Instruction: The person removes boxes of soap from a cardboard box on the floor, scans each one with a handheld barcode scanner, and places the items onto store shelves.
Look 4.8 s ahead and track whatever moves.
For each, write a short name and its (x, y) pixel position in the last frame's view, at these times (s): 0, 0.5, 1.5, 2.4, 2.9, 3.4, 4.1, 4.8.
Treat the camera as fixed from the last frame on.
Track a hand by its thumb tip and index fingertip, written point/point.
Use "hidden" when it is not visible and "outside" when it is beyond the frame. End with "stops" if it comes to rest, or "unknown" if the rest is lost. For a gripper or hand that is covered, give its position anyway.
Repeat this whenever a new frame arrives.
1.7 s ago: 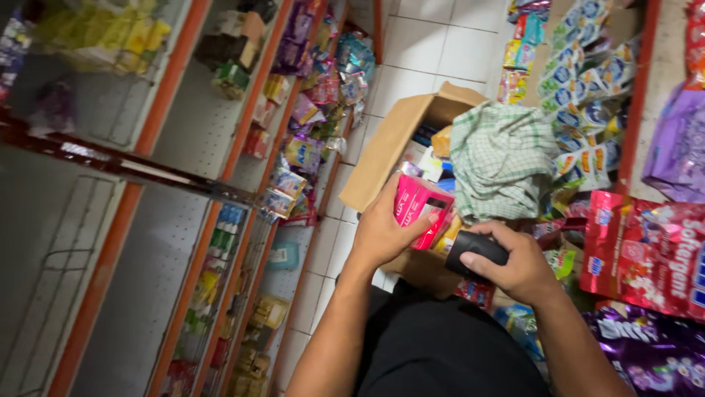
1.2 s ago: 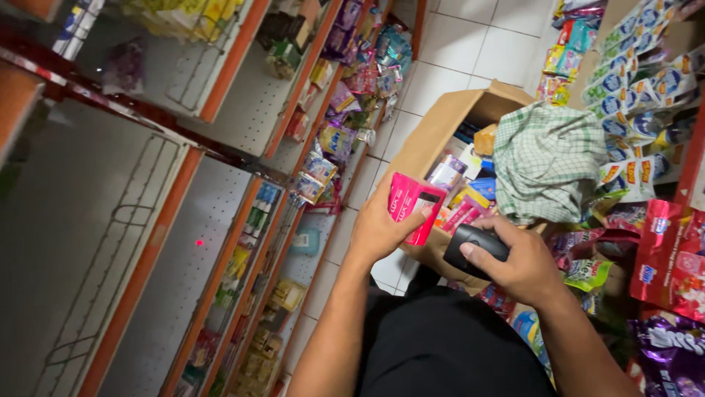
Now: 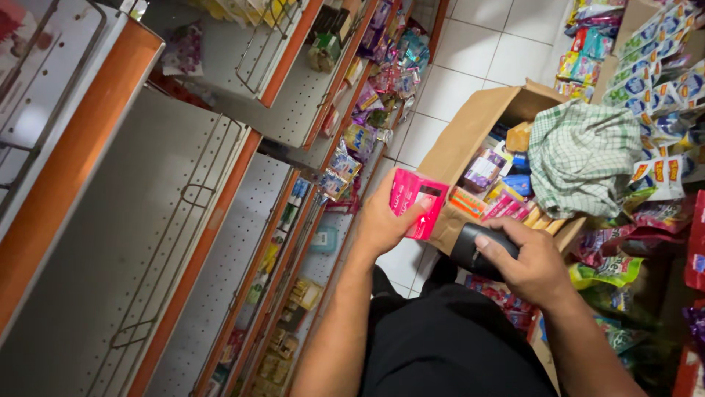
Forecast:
pink Lux soap pack: (418, 204) (414, 200) (406, 199) (403, 197) (403, 198) (400, 197) (395, 202) (394, 201)
black handheld barcode scanner: (483, 250) (482, 254) (472, 252) (469, 249) (470, 248) (470, 241) (458, 234) (451, 240)
left hand: (429, 201)/(408, 176) (422, 197)/(403, 169) (415, 197)/(393, 164) (412, 196)/(390, 163) (413, 197)/(388, 164) (409, 196)/(385, 164) (402, 197)/(374, 167) (402, 197)/(375, 168)
right hand: (482, 243)/(487, 228) (483, 244)/(487, 230) (472, 240)/(479, 232) (471, 237)/(476, 231) (470, 236)/(476, 229) (470, 228)/(478, 217) (458, 225)/(468, 212) (449, 229)/(456, 220)

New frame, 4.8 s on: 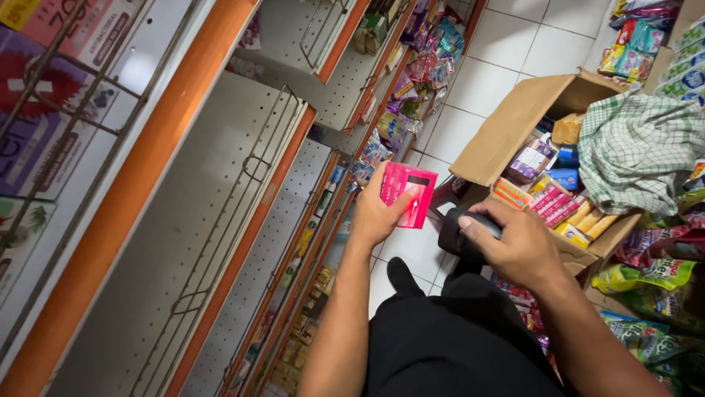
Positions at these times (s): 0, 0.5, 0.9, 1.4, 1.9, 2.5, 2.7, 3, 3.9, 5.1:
pink Lux soap pack: (408, 195) (409, 194) (422, 187) (448, 173) (442, 174) (455, 189) (459, 187) hidden hidden (364, 273)
black handheld barcode scanner: (467, 234) (471, 231) (512, 261) (508, 222) (519, 187) (552, 187) stops
green and white checked cloth: (639, 152) (639, 152) (639, 152) (639, 152) (639, 152) (606, 150) (631, 169) (570, 197) outside hidden
left hand: (415, 191)/(388, 161) (416, 188)/(389, 159) (427, 178)/(414, 156) (461, 171)/(432, 142) (452, 168)/(431, 148) (445, 182)/(451, 174) (455, 180)/(453, 171) (487, 203)/(479, 185) outside/(276, 339) (371, 306)/(331, 264)
right hand: (464, 223)/(472, 214) (475, 217)/(471, 216) (523, 290)/(488, 257) (511, 257)/(511, 222) (522, 218)/(526, 193) (547, 178)/(569, 167) (598, 172)/(593, 173) (523, 250)/(529, 237) (319, 329)/(315, 288) (547, 158)/(544, 147)

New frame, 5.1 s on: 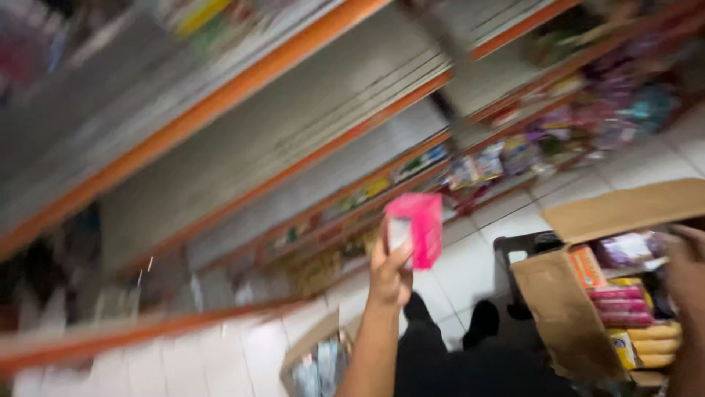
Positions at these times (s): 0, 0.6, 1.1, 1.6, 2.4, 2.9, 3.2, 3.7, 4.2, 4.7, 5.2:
pink Lux soap pack: (414, 229) (258, 223) (145, 217) outside (33, 39) (111, 37) hidden hidden hidden hidden hidden
pink Lux soap pack: (622, 307) (622, 307) (622, 307) (622, 307) (622, 307) (622, 307) (622, 307) (622, 307) (622, 307) (622, 307) (587, 268)
black handheld barcode scanner: (657, 292) (657, 292) (657, 292) (657, 292) (657, 292) (657, 292) (657, 292) (657, 292) (657, 292) (625, 267) (640, 293)
left hand: (407, 248)/(394, 212) (196, 288)/(206, 236) (119, 268)/(79, 214) outside (14, 71)/outside (92, 58)/outside (239, 88)/(223, 69) (477, 247)/(477, 246) (519, 242)/(515, 233) (574, 225)/(567, 212) (599, 266)/(588, 235)
right hand: (645, 240)/(649, 230) (268, 263)/(257, 175) (174, 244)/(148, 174) (44, 246)/outside (205, 225)/(196, 208) (307, 241)/(303, 231) (427, 259)/(429, 249) (627, 258)/(652, 252) (616, 268)/(633, 255) (634, 291)/(649, 280) (631, 303)/(638, 303)

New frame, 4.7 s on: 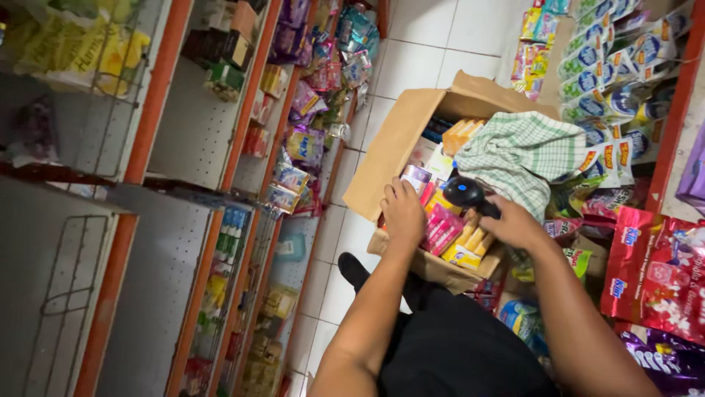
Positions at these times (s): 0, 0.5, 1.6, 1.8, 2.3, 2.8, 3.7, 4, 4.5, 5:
pink Lux soap pack: (442, 229) (443, 215) (409, 215) (383, 221) (361, 245) (350, 249) (269, 375) outside outside outside
black handheld barcode scanner: (465, 194) (485, 210) (462, 228) (442, 192) (445, 203) stops
green and white checked cloth: (518, 157) (518, 157) (518, 157) (518, 157) (505, 154) (500, 158) outside outside outside outside
left hand: (416, 197)/(404, 187) (453, 222)/(431, 197) (408, 209)/(408, 194) (372, 210)/(379, 197) (346, 237)/(356, 229) (334, 246)/(341, 229) (268, 353)/(262, 325) outside outside outside
right hand: (484, 223)/(487, 202) (488, 238)/(490, 229) (470, 264)/(470, 238) (440, 224)/(452, 196) (453, 184)/(466, 162) (540, 139)/(527, 138) outside/(266, 377) outside outside outside

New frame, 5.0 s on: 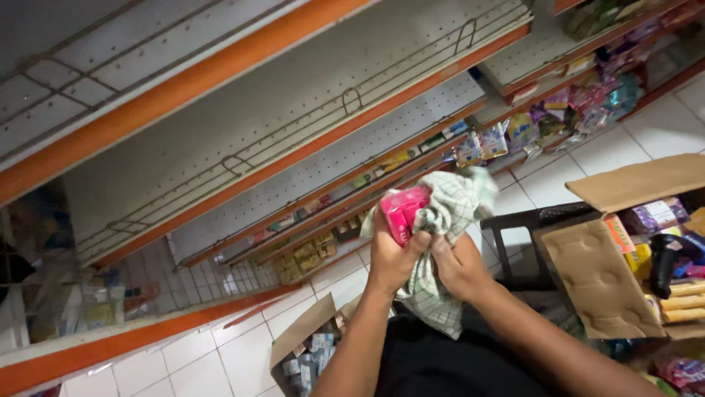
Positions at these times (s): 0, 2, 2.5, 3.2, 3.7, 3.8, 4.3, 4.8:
pink Lux soap pack: (404, 213) (599, 167) (530, 126) outside outside outside outside outside
green and white checked cloth: (443, 226) outside hidden hidden hidden hidden hidden hidden
left hand: (420, 227)/(396, 192) (571, 178)/(554, 140) (537, 184)/(441, 106) outside outside outside outside outside
right hand: (438, 233)/(425, 214) outside (558, 162)/(549, 57) outside outside outside outside outside

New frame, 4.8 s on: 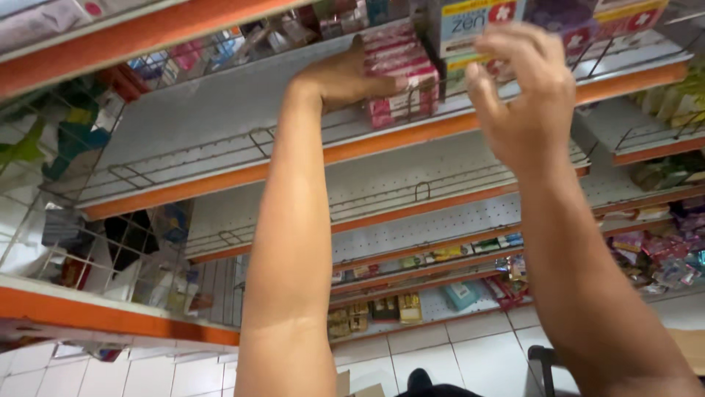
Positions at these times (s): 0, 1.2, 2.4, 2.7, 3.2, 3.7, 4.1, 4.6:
pink Lux soap pack: (392, 50) (406, 51) hidden hidden hidden hidden hidden hidden
left hand: (407, 84)/(393, 38) (423, 91)/(383, 45) outside outside outside outside outside outside
right hand: (470, 64)/(479, 43) (489, 47)/(500, 1) outside outside outside outside outside outside

